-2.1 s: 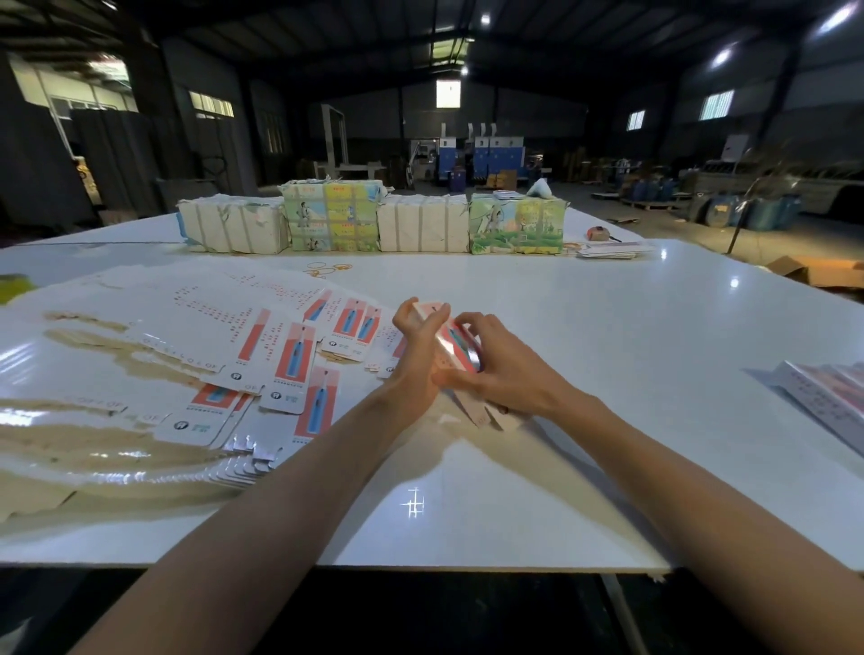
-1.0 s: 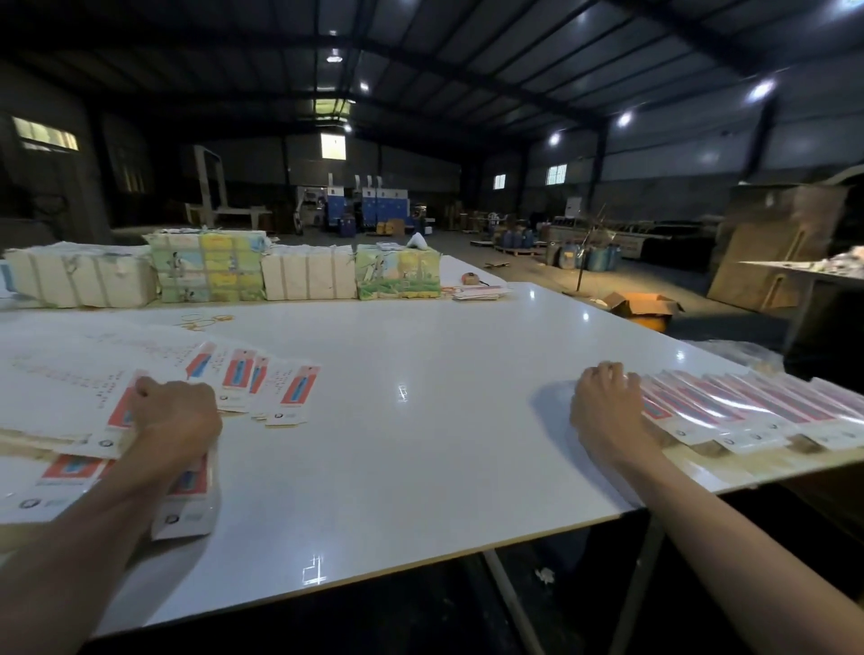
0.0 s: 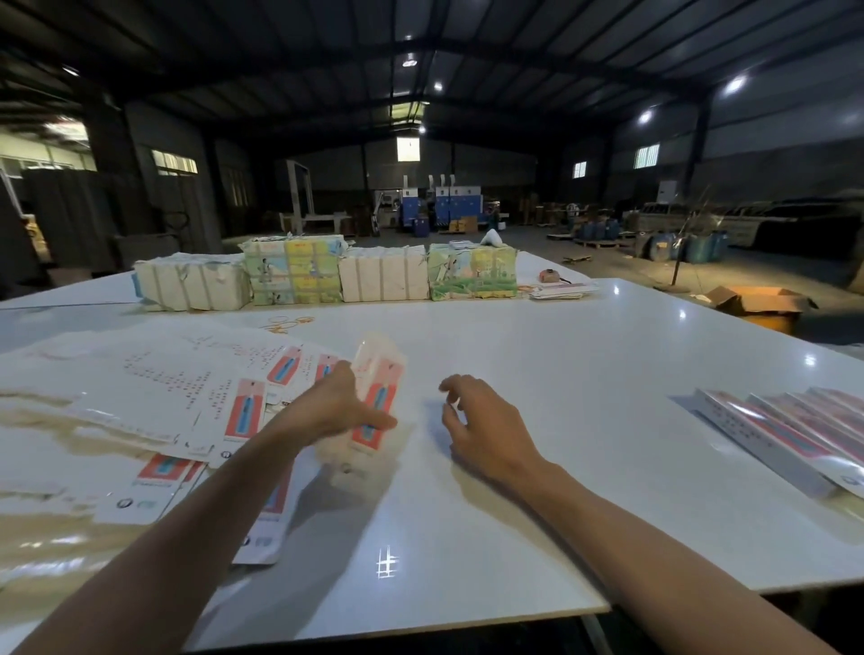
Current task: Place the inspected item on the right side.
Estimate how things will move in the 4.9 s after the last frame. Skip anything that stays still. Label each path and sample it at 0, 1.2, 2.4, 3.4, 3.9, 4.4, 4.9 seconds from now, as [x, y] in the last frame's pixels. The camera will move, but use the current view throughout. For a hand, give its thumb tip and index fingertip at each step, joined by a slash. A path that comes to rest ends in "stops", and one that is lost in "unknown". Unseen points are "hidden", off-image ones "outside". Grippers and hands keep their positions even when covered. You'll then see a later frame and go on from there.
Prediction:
long white carton with red and blue print: [373, 398] [422, 443] [439, 440] [408, 459] [401, 458] [399, 465] [403, 470]
left hand: [391, 422]/[364, 385] [423, 381]/[457, 414] [429, 369]/[404, 351] [455, 421]/[424, 377] [453, 430]/[424, 374] [453, 439]/[427, 372] [457, 442]/[435, 374]
right hand: [450, 404]/[442, 391] [443, 377]/[442, 398] [443, 371]/[442, 359] [435, 365]/[437, 374] [453, 366]/[443, 368] [445, 374]/[442, 378] [450, 390]/[446, 389]

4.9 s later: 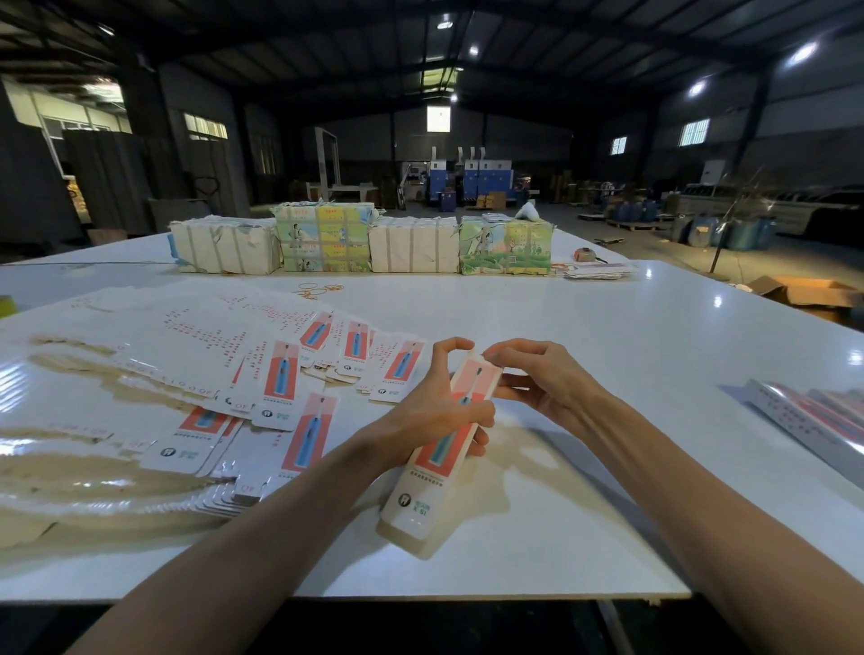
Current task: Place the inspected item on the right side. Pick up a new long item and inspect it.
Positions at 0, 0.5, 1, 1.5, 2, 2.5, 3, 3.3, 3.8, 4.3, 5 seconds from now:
long white carton with red and blue print: [444, 440] [443, 442] [440, 434] [439, 437] [459, 399] [640, 400] [855, 451] [825, 429] stops
long white carton with red and blue print: [397, 366] [397, 366] [397, 366] [397, 366] [397, 366] [397, 366] [397, 366] [397, 366] [426, 385] [458, 403] [461, 424]
left hand: [494, 417]/[473, 346] [492, 412]/[473, 354] [489, 404]/[464, 338] [487, 403]/[462, 353] [436, 342]/[430, 347] [372, 380]/[357, 363] [370, 379]/[340, 375] [410, 381]/[400, 364] [438, 400]/[407, 367] [460, 384]/[462, 377] [468, 351]/[490, 391]
right hand: [487, 363]/[484, 362] [486, 365]/[479, 364] [482, 349]/[474, 354] [474, 357]/[476, 365] [438, 369]/[462, 341] [604, 397]/[617, 372] [804, 444]/[807, 412] [703, 387]/[711, 369] [503, 381]/[504, 386] [487, 352]/[489, 332] [487, 350]/[485, 380]

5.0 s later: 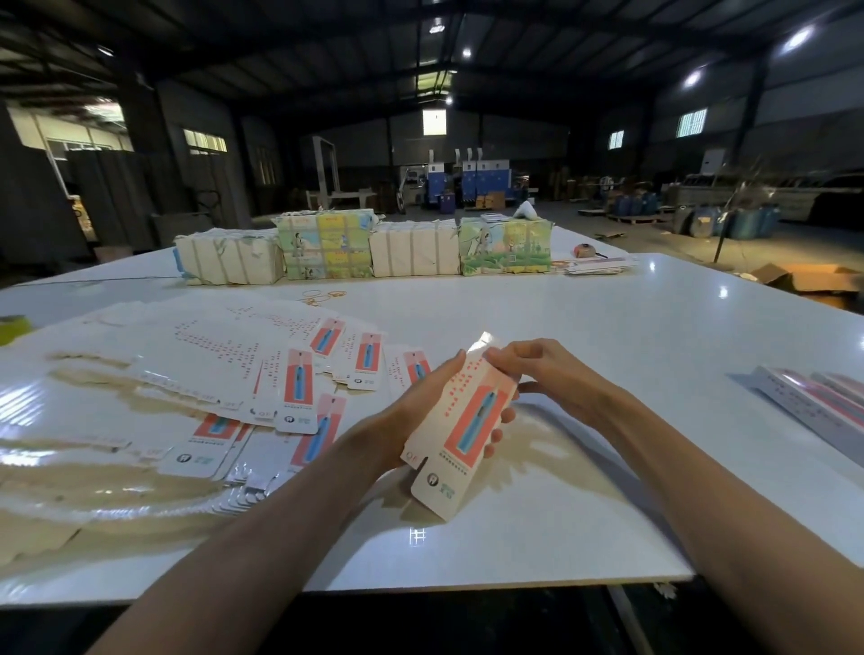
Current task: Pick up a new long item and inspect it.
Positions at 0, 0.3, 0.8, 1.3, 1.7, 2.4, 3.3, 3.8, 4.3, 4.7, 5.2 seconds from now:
long white carton with red and blue print: [466, 421] [468, 408] [454, 394] [481, 401] [467, 415] [460, 425] [452, 429] [446, 422] [455, 424] [467, 397] [679, 399]
left hand: [469, 350]/[493, 387] [465, 343]/[505, 377] [457, 340]/[481, 380] [488, 341]/[447, 303] [495, 380]/[456, 326] [500, 410]/[479, 350] [497, 416]/[476, 339] [487, 394]/[459, 339] [490, 384]/[454, 345] [434, 329]/[446, 338] [326, 384]/[297, 375]
right hand: [488, 348]/[487, 377] [495, 335]/[486, 361] [482, 340]/[474, 334] [484, 336]/[491, 318] [474, 344]/[477, 327] [504, 341]/[487, 339] [497, 349]/[487, 351] [481, 353]/[477, 350] [479, 353]/[472, 353] [436, 404]/[457, 356] [657, 389]/[669, 375]

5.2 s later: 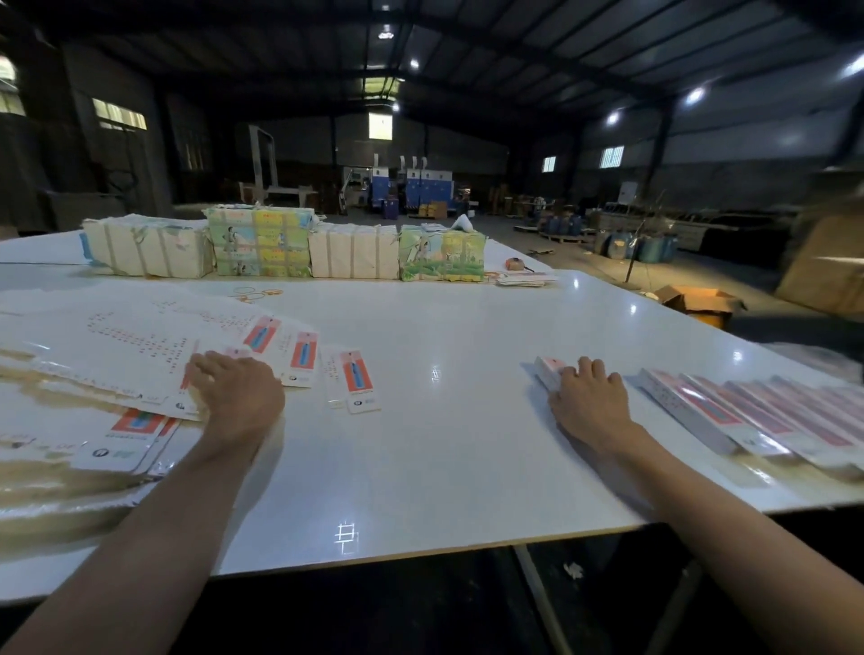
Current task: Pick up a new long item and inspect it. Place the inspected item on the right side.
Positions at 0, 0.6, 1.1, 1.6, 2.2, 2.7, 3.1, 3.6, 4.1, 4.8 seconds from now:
long white carton with red and blue print: [567, 388] [666, 401] stops
long white carton with red and blue print: [223, 374] [268, 377] [377, 376] [389, 397] [398, 399] [401, 390] [404, 383] [389, 415] [398, 425] [378, 415]
left hand: [259, 381]/[228, 372] [304, 390]/[242, 343] [383, 364]/[383, 361] [381, 346]/[410, 373] [407, 348]/[441, 382] unknown
right hand: [563, 387]/[574, 375] [598, 385]/[610, 364] [401, 341]/[406, 317] [410, 350]/[404, 336] [427, 329]/[419, 357] [419, 328]/[425, 314] [416, 334]/[421, 314] [399, 356]/[400, 352] [426, 330]/[422, 340] [431, 334]/[422, 342]

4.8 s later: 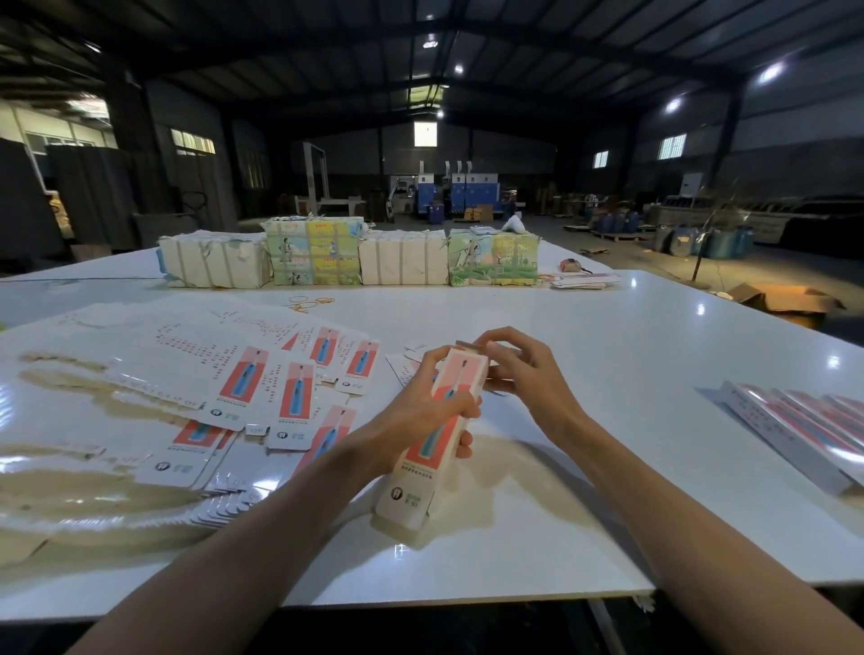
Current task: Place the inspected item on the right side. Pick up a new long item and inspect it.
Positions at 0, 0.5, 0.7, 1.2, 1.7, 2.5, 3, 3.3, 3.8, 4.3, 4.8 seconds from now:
long white carton with red and blue print: [435, 435] [436, 439] [437, 439] [434, 417] [436, 423] [455, 408] [599, 408] [729, 431] [806, 434] stops
long white carton with red and blue print: [289, 397] [289, 397] [289, 397] [289, 397] [289, 397] [289, 397] [289, 397] [289, 397] [307, 398] [364, 395] [456, 422]
left hand: [481, 409]/[461, 352] [484, 421]/[462, 343] [486, 421]/[466, 349] [472, 385]/[439, 330] [477, 384]/[442, 327] [431, 345]/[419, 336] [368, 391]/[355, 369] [316, 397]/[291, 382] [336, 402]/[294, 365] [382, 367]/[365, 363] [445, 348]/[458, 376]
right hand: [489, 345]/[478, 353] [485, 355]/[477, 356] [485, 359]/[479, 361] [474, 343]/[465, 337] [470, 353]/[465, 333] [426, 382]/[450, 355] [573, 407]/[592, 387] [696, 411]/[705, 399] [688, 395]/[703, 373] [463, 384]/[462, 368] [468, 361]/[462, 342]

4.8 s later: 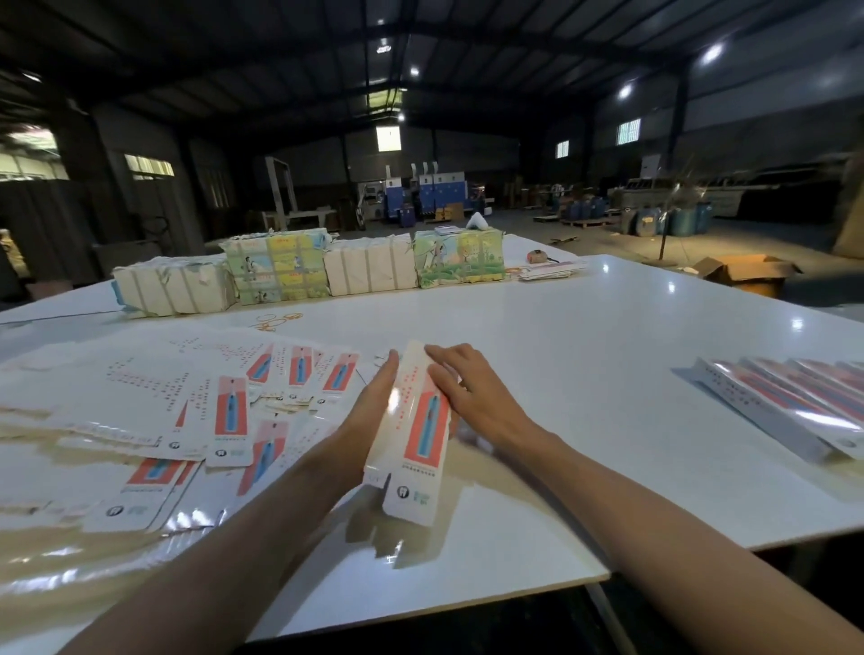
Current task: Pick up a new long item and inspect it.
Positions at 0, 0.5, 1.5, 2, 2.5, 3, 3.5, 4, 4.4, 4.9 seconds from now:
long white carton with red and blue print: [417, 428] [416, 444] [397, 417] [426, 420] [408, 435] [404, 448] [401, 446] stops
left hand: [405, 354]/[422, 381] [422, 365]/[452, 405] unknown
right hand: [431, 364]/[425, 345] [431, 360]/[449, 384] [424, 354]/[434, 338] [435, 347]/[439, 327] [423, 370]/[424, 357] [456, 353]/[445, 351] [454, 343]/[440, 355] [454, 359]/[443, 361] [445, 358]/[429, 354] [436, 366]/[428, 361]

